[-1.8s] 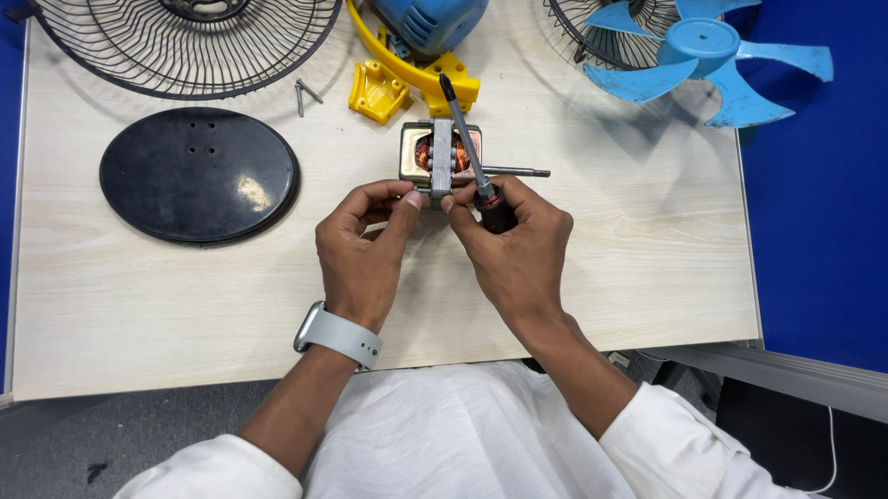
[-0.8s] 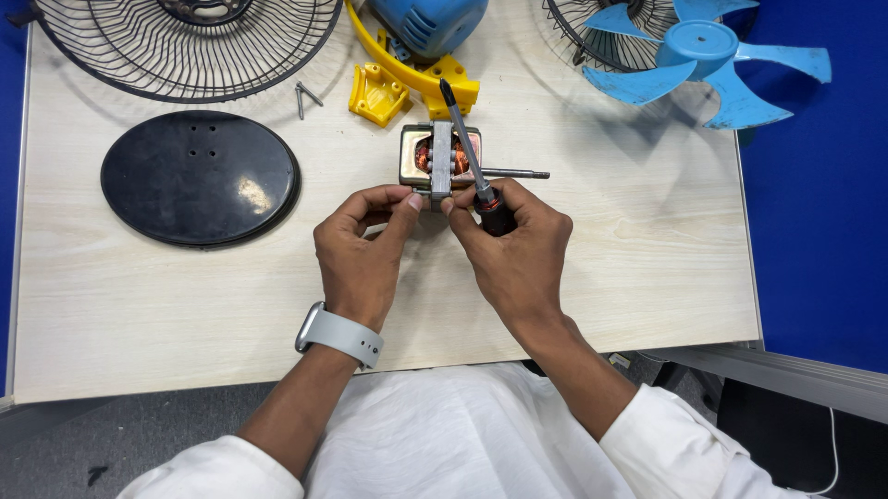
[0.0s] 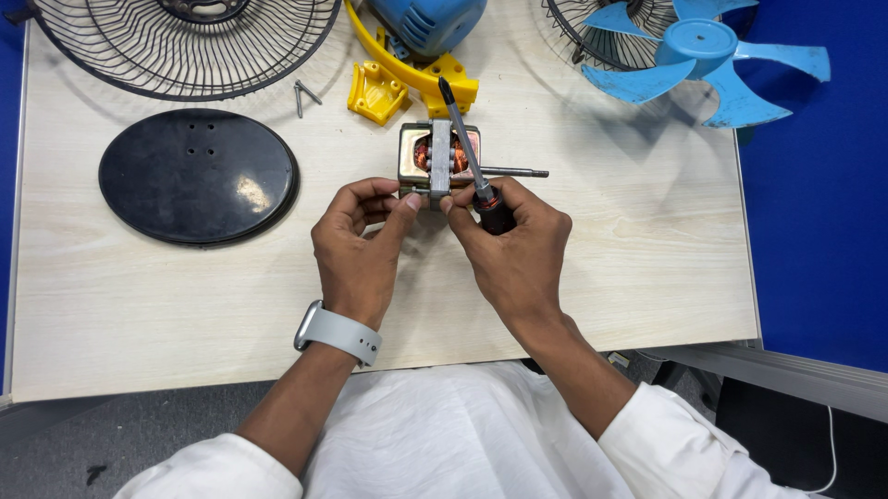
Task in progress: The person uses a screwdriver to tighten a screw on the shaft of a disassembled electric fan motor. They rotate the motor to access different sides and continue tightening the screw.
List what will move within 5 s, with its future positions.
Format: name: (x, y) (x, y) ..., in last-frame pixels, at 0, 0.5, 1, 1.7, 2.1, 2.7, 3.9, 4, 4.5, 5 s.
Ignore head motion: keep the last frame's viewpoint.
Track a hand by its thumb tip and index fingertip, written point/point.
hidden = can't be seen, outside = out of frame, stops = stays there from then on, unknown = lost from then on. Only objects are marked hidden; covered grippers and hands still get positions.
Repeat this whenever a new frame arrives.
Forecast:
screwdriver with black and red handle: (479, 176) (478, 176) (486, 172) (541, 215) (539, 217) (535, 211) (521, 204) (522, 205) (526, 209) (528, 211)
metal fan motor with copper coils and shaft: (440, 162) (439, 162) (440, 161) (440, 165) (438, 167) (435, 168) (416, 169) stops
left hand: (417, 201)/(400, 188) (423, 206)/(399, 183) (419, 203)/(398, 183) (427, 207)/(390, 158) (421, 206)/(400, 163) (417, 207)/(396, 166) (401, 209)/(379, 132) stops
right hand: (445, 201)/(454, 201) (446, 201)/(455, 198) (448, 201)/(461, 203) (552, 232)/(550, 218) (548, 234)/(548, 216) (548, 228)/(545, 208) (555, 214)/(541, 204) (556, 214)/(542, 201) (569, 234)/(568, 202) (569, 225)/(553, 203)

